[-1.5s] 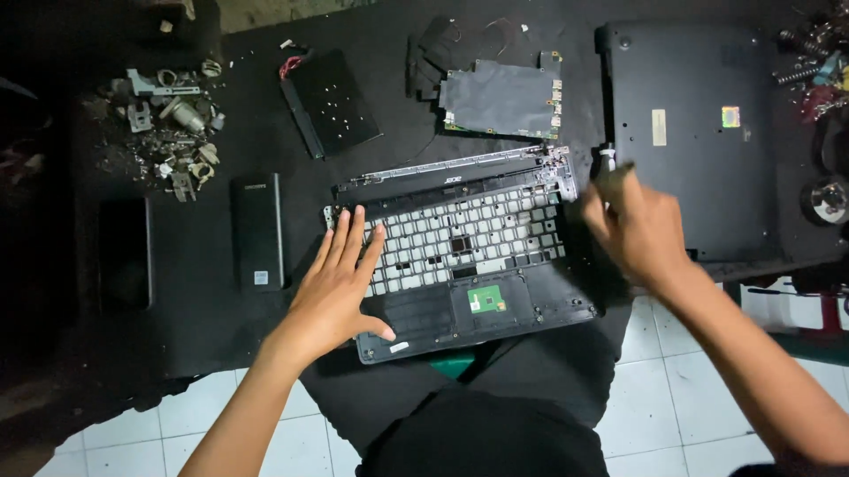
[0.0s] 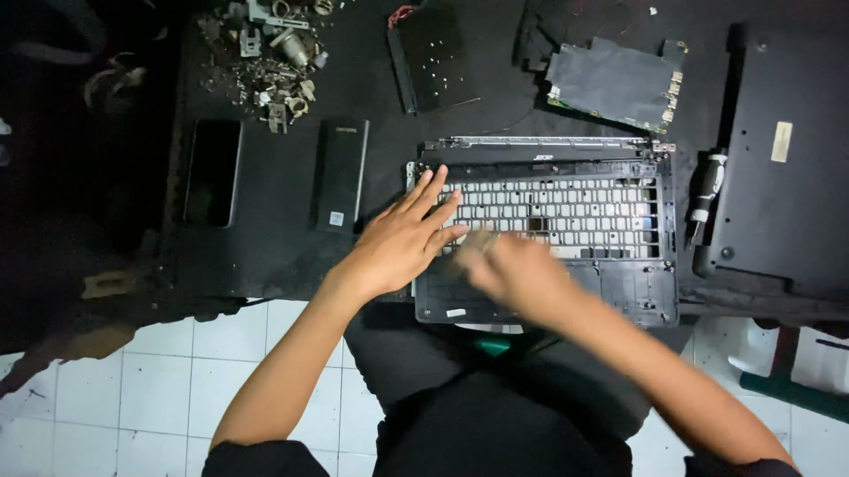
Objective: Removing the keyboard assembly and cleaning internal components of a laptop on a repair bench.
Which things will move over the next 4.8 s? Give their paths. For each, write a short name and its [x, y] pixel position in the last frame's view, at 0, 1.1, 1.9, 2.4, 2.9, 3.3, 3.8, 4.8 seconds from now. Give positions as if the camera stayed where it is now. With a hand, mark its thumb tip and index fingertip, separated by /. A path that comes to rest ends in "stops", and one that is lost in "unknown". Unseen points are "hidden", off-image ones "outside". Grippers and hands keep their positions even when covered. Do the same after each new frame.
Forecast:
black laptop palmrest and keyboard frame: [547, 241] [550, 241] [549, 234] [548, 227] stops
wooden-handled paintbrush: [483, 246] [818, 157] [784, 173] stops
black and white screwdriver: [707, 195] [707, 195] [711, 179] [653, 260] [622, 242] [605, 256] [600, 257] [613, 265]
left hand: [460, 237]/[455, 204] [532, 301]/[543, 260] [528, 281]/[540, 240] [530, 273]/[537, 243] [532, 266]/[535, 242] stops
right hand: [475, 257]/[480, 260] [814, 148]/[815, 151] [688, 196]/[732, 207] [640, 269]/[711, 206] [609, 251]/[668, 198] [590, 270]/[638, 219] [584, 270]/[623, 224] [599, 276]/[641, 229]

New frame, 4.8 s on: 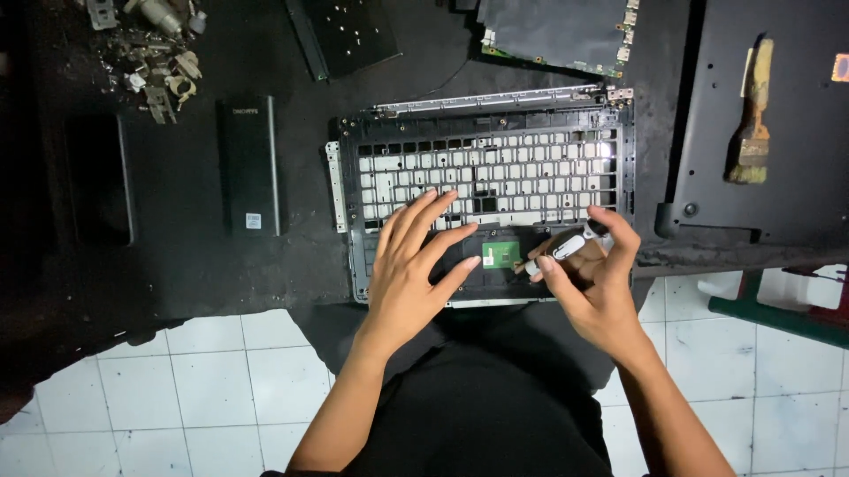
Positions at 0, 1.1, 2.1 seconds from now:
black and white screwdriver: [564, 249] [545, 253] [547, 310]
right hand: [551, 261]/[593, 205] [535, 266]/[576, 216] [531, 306]/[569, 322]

